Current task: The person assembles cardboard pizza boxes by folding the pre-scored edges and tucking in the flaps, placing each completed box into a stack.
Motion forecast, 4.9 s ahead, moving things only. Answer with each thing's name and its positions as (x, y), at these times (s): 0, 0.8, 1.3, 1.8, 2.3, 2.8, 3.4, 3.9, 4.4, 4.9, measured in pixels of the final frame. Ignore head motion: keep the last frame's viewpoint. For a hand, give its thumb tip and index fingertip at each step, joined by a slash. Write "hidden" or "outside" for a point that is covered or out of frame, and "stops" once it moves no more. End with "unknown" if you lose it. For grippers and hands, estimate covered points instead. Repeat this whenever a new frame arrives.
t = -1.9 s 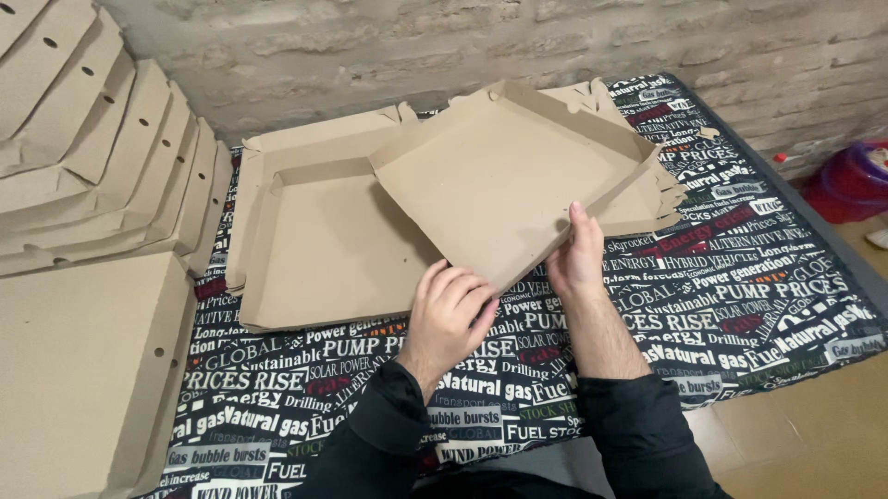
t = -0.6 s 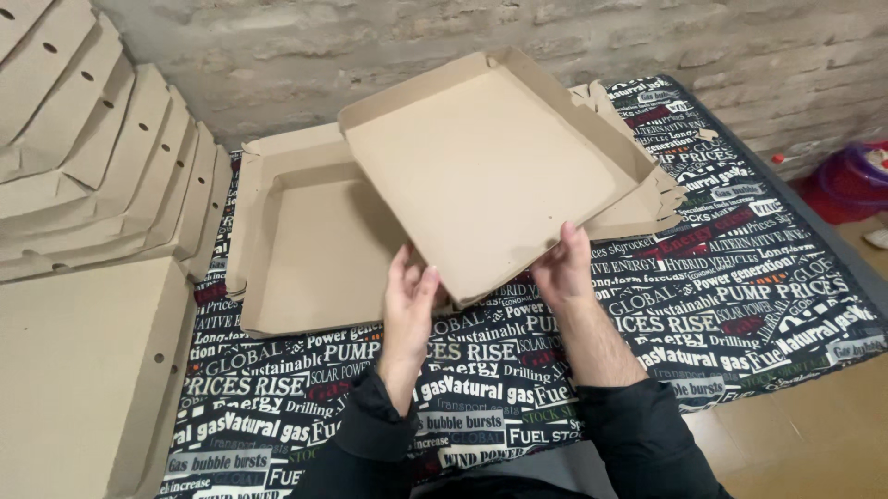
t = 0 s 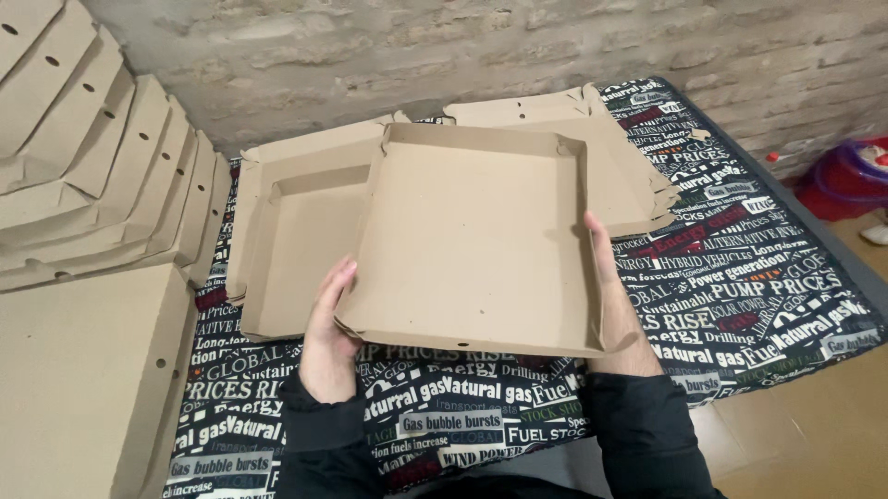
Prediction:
cardboard pizza box lid: (475, 236) (511, 178) (509, 170) (550, 158) (567, 109) (426, 90) (313, 161) (308, 196) (363, 235) (361, 237)
cardboard pizza box base: (308, 256) (308, 256) (308, 256) (308, 256) (319, 250) (310, 258) (298, 272) (294, 288) hidden hidden
left hand: (351, 266)/(349, 257) (480, 300)/(470, 299) (472, 294)/(470, 294) (354, 310)/(318, 277) (307, 335)/(251, 305) (320, 347)/(281, 341) (319, 347)/(282, 343) (315, 345)/(282, 342) (299, 349)/(287, 337) (295, 350)/(287, 308)
right hand: (584, 205)/(560, 223) (570, 216)/(564, 211) (561, 224)/(561, 217) (628, 203)/(600, 195) (593, 151)/(619, 129) (463, 132)/(475, 90) (356, 182)/(341, 146) (334, 225)/(320, 197) (391, 306)/(362, 286) (401, 314)/(395, 271)

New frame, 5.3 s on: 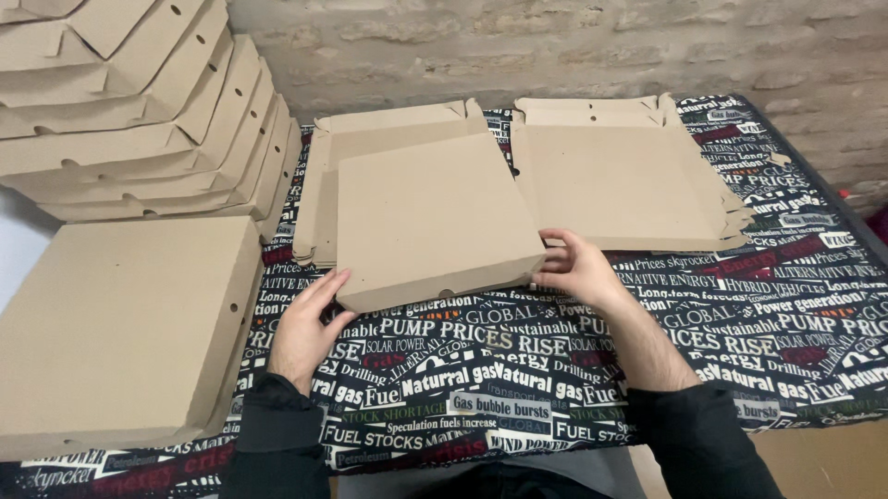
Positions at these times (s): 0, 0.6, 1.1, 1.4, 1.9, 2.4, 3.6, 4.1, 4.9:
cardboard pizza box lid: (434, 215) (432, 218) (426, 219) (415, 214) (306, 297) (68, 349) (98, 308) stops
cardboard pizza box base: (388, 132) (388, 132) (388, 132) (388, 132) (388, 132) (388, 132) (388, 132) (401, 183) (406, 174)
left hand: (353, 317)/(348, 272) (354, 321)/(353, 276) (344, 271)/(321, 264) (381, 271)/(350, 278) (177, 390)/(168, 368) outside (410, 255)/(404, 239) (400, 255)/(392, 239) (416, 234)/(412, 236)
right hand: (536, 285)/(544, 230) (528, 280)/(528, 241) (527, 254)/(529, 237) (517, 264)/(517, 239) (520, 265)/(504, 264) (515, 272)/(503, 272) (499, 294)/(496, 289) stops

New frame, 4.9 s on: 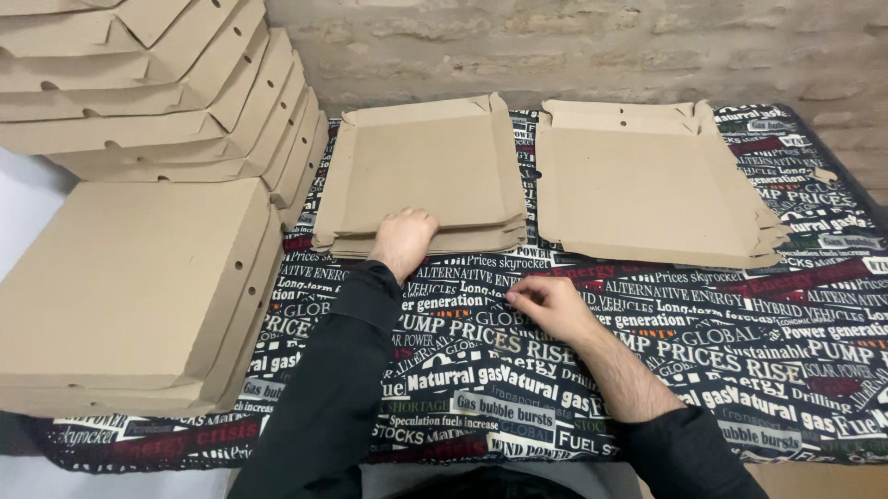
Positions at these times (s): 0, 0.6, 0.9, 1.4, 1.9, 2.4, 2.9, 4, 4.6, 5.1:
cardboard pizza box base: (423, 169) (507, 224) (528, 219) (555, 208) (561, 203) (562, 202) (561, 200) (564, 213) (545, 208) (543, 207)
left hand: (433, 230)/(430, 232) (475, 292)/(458, 281) (499, 300)/(482, 268) (508, 301)/(503, 293) (506, 294)/(520, 285) (503, 291)/(512, 279) (510, 292)/(514, 280) (459, 268)/(447, 259) (455, 256)/(441, 256) (454, 261)/(439, 252)
right hand: (511, 297)/(507, 292) (622, 222)/(571, 222) (614, 232)/(588, 227) (615, 236)/(590, 232) (596, 233)/(593, 248) (595, 236)/(592, 242) (587, 243)/(582, 241) (699, 220)/(645, 215) (670, 229)/(637, 227) (658, 230)/(639, 219)

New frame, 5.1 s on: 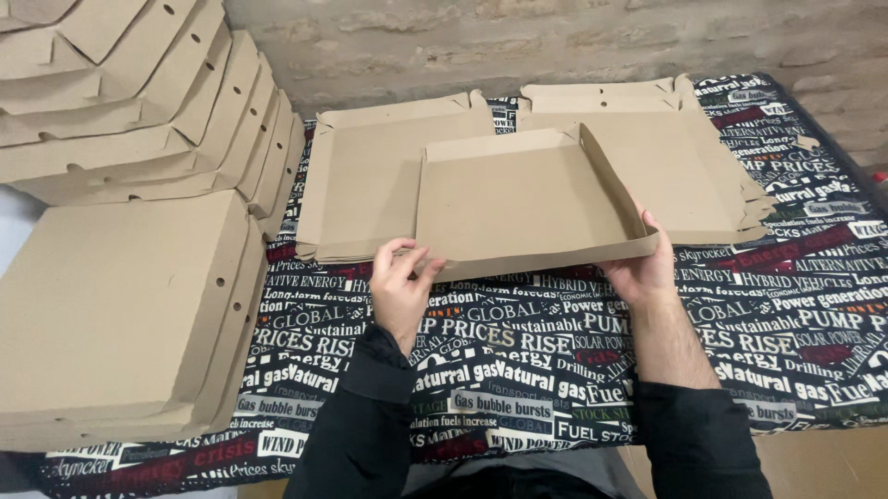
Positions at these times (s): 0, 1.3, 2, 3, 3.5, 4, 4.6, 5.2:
cardboard pizza box base: (524, 201) (547, 213) (530, 192) (508, 213) (518, 206) (516, 201) (502, 187) (406, 210)
left hand: (442, 258)/(426, 250) (375, 235)/(400, 224) (460, 256)/(424, 234) (405, 232)/(383, 215) (454, 300)/(423, 225) (457, 287)/(427, 230) (420, 242)/(392, 208) (433, 271)/(413, 247)
right hand: (646, 211)/(626, 201) (685, 216)/(643, 214) (590, 224)/(586, 207) (689, 215)/(603, 192) (624, 217)/(638, 203) (621, 216)/(637, 203) (605, 222)/(621, 195) (510, 285)/(504, 246)

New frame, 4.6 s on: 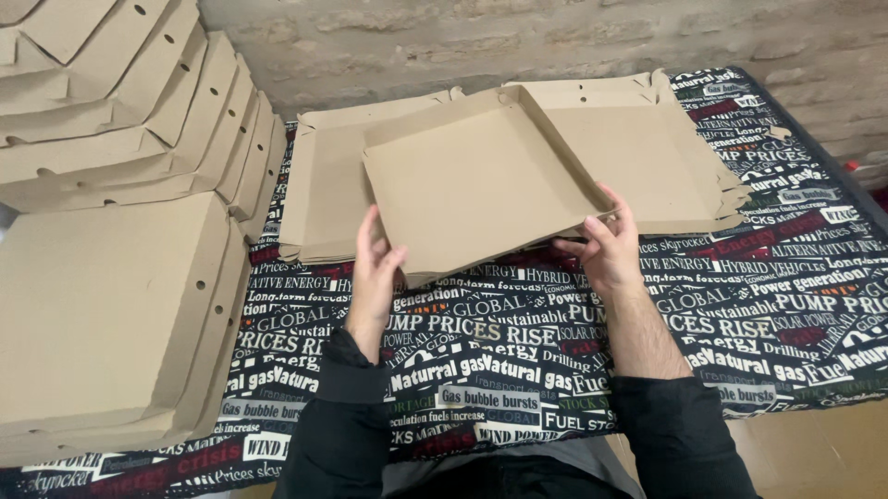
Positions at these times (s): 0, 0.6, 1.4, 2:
cardboard pizza box base: (483, 183) (388, 208) stops
cardboard pizza box lid: (641, 152) (641, 152) (656, 157) (763, 148)
left hand: (405, 241)/(376, 208) (420, 270)/(399, 247) (497, 264)/(488, 231) (537, 224)/(545, 210)
right hand: (588, 217)/(602, 190) (497, 282)/(489, 244) (611, 204)/(613, 198) (596, 218)/(599, 210)

